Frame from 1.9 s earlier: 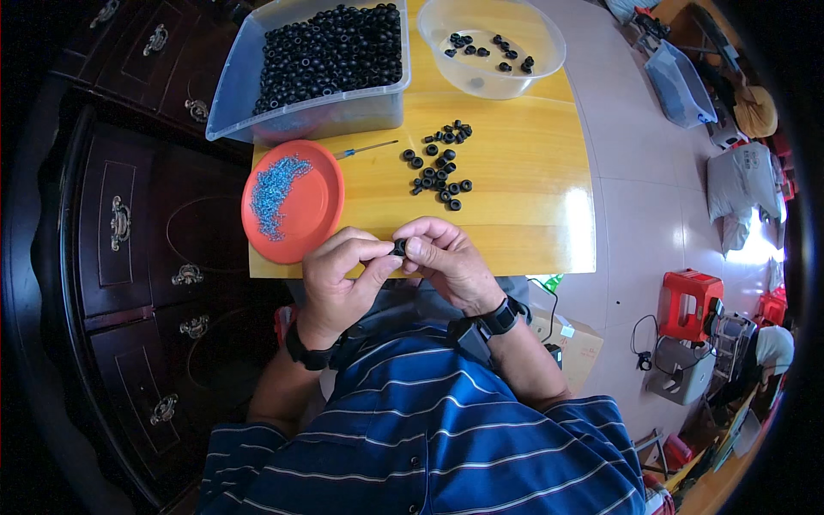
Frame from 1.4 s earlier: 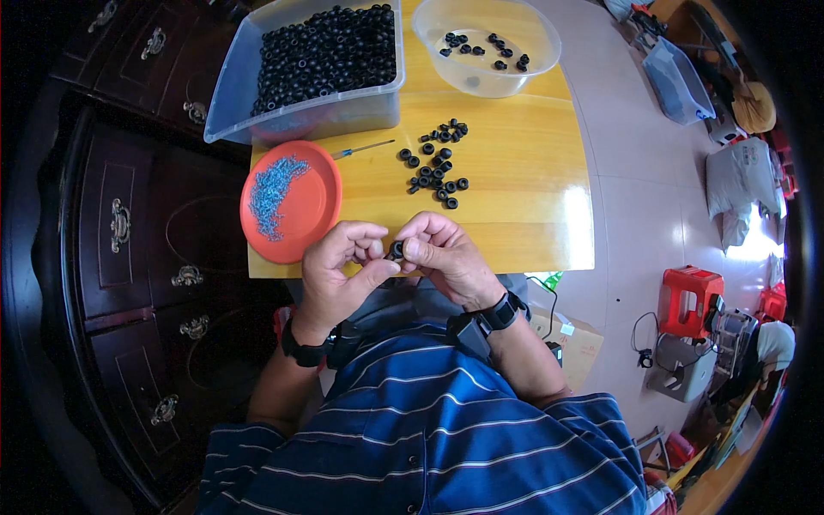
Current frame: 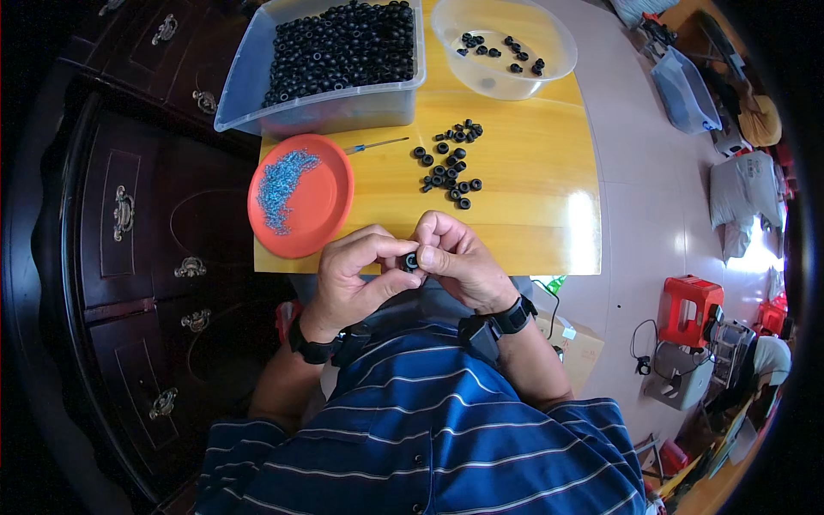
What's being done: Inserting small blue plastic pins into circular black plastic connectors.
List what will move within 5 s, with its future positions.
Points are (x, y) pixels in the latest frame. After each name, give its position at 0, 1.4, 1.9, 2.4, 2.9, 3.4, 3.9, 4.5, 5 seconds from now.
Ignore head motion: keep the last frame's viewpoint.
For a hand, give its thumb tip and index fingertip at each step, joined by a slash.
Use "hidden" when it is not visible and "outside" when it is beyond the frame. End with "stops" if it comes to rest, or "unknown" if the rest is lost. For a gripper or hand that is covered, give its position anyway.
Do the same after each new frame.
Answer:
black circular plastic connector: (409, 261) (412, 267) (418, 254) (413, 254) (422, 228) (458, 126) (478, 68) stops
left hand: (419, 278)/(415, 249) (411, 278)/(416, 260) (415, 264)/(417, 249) (410, 263)/(413, 250) (399, 272)/(400, 233) (383, 278)/(384, 269) (376, 293)/(379, 283) (346, 281)/(347, 272) (331, 271)/(331, 264)
right hand: (423, 246)/(425, 247) (430, 259)/(430, 254) (428, 252)/(436, 246) (424, 251)/(432, 245) (432, 221)/(441, 216) (497, 60)/(506, 66) (487, 76)/(497, 80) (486, 144)/(477, 122) (485, 160)/(463, 138)

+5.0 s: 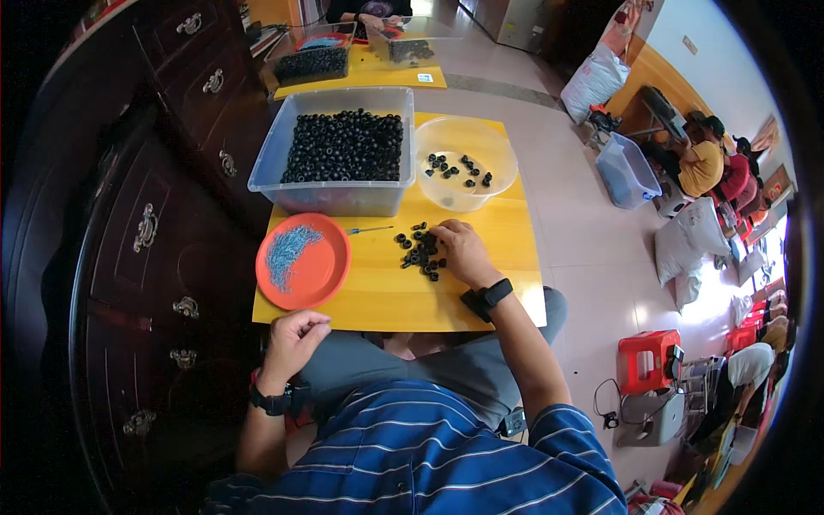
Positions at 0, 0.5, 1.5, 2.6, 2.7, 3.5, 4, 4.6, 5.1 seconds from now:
black circular plastic connector: (442, 263) (442, 263) (442, 263) (426, 296) (425, 298) (423, 295) (418, 295) (415, 297) (418, 302)
left hand: (325, 327)/(325, 321) (293, 288)/(293, 279) (304, 281)/(302, 280) (401, 303)/(403, 297) (407, 302)/(407, 296) (408, 297)/(409, 293) (406, 297)/(406, 292) (405, 300)/(406, 297) (417, 304)/(415, 292)
right hand: (451, 247)/(434, 230) (471, 251)/(469, 237) (454, 269)/(455, 256) (430, 303)/(428, 289) (428, 305)/(426, 290) (429, 296)/(423, 289) (428, 293)/(417, 288) (422, 295)/(414, 294) (426, 299)/(416, 296)

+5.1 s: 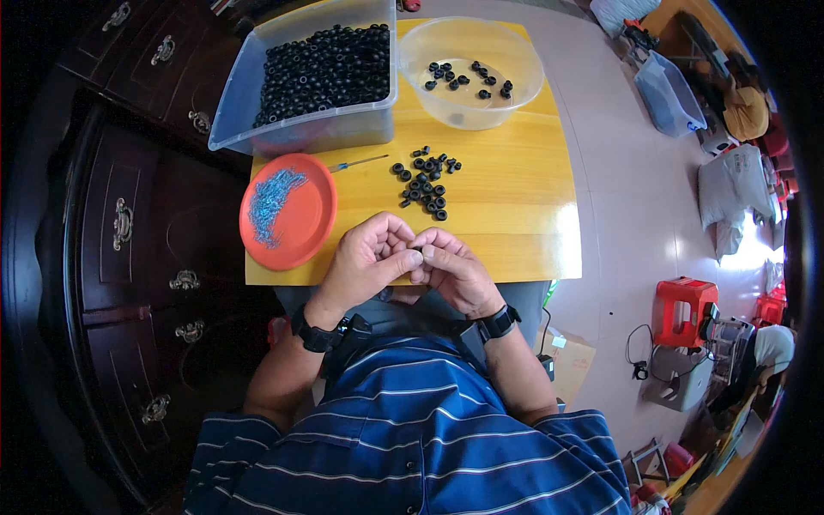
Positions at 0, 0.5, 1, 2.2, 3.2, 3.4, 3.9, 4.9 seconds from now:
black circular plastic connector: (418, 251) (438, 242) (431, 240) (417, 241) (411, 250) (411, 250) (410, 263) (415, 277)
small black plastic piece: (404, 203) (402, 203) (399, 223) (407, 243) hidden hidden hidden hidden
left hand: (417, 254)/(415, 238) (403, 211)/(397, 198) (398, 226)/(394, 220) (401, 249)/(401, 239) (400, 254)/(400, 244) (401, 257)/(402, 247) (407, 273)/(407, 250) (417, 291)/(414, 272)
right hand: (429, 245)/(417, 241) (450, 235)/(436, 234) (446, 234)/(432, 233) (432, 242)/(417, 230) (423, 250)/(415, 235) (421, 250)/(413, 238) (422, 254)/(414, 244) (424, 270)/(426, 262)

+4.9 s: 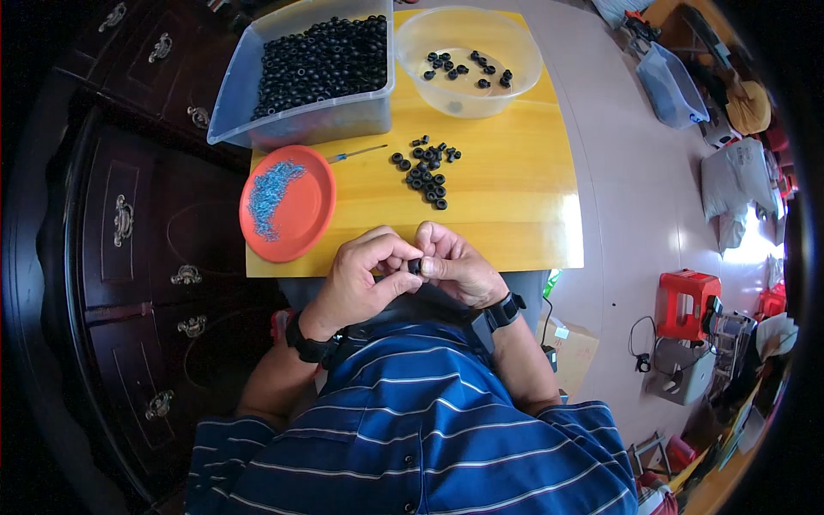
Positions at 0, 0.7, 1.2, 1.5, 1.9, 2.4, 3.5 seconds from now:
black circular plastic connector: (415, 267) (416, 275) (407, 269) (400, 279) (400, 274) (393, 268) (387, 261)
left hand: (417, 281)/(413, 262) (423, 289)/(425, 261) (413, 281)/(416, 256) (409, 286)/(412, 265) (408, 283)/(411, 258) (399, 279)/(403, 255) (396, 273)/(398, 246)
right hand: (423, 259)/(426, 251) (426, 268)/(426, 250) (420, 254)/(419, 247) (416, 261)/(415, 255) (414, 265)/(419, 255) (401, 256)/(416, 256) (394, 253)/(408, 249)

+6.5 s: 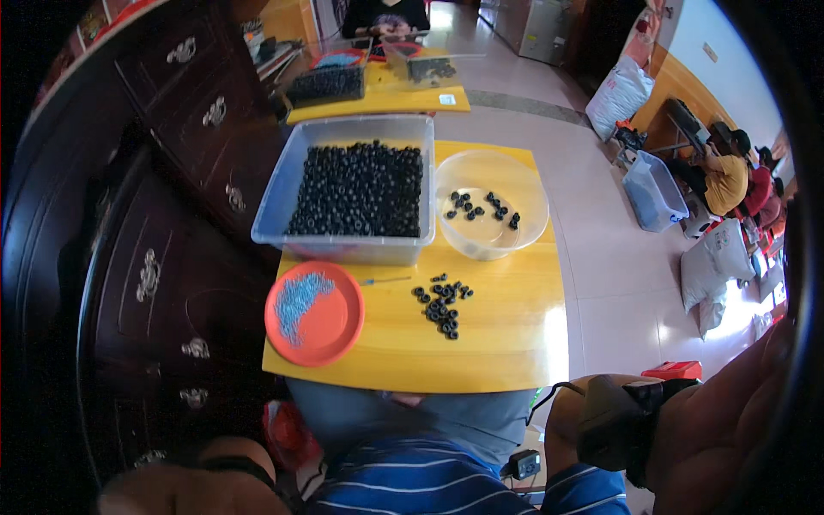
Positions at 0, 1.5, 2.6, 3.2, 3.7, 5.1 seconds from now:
black circular plastic connector: (452, 335) (452, 335) (454, 329) (472, 314) stops
right hand: (701, 324)/(704, 315) (599, 449)/(601, 449) (452, 335)/(462, 328) (472, 316)/(474, 318) stops

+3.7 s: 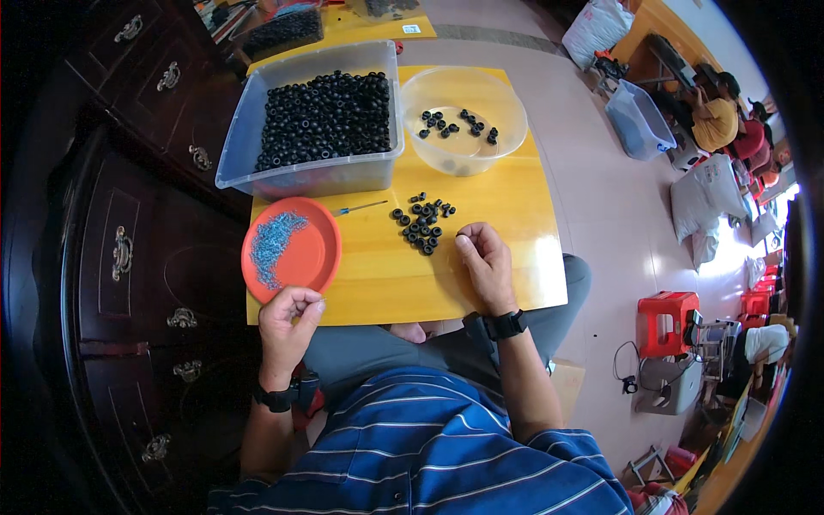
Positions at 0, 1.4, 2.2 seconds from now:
left hand: (319, 304)/(316, 300) (331, 306)/(328, 302) (329, 326)/(327, 323)

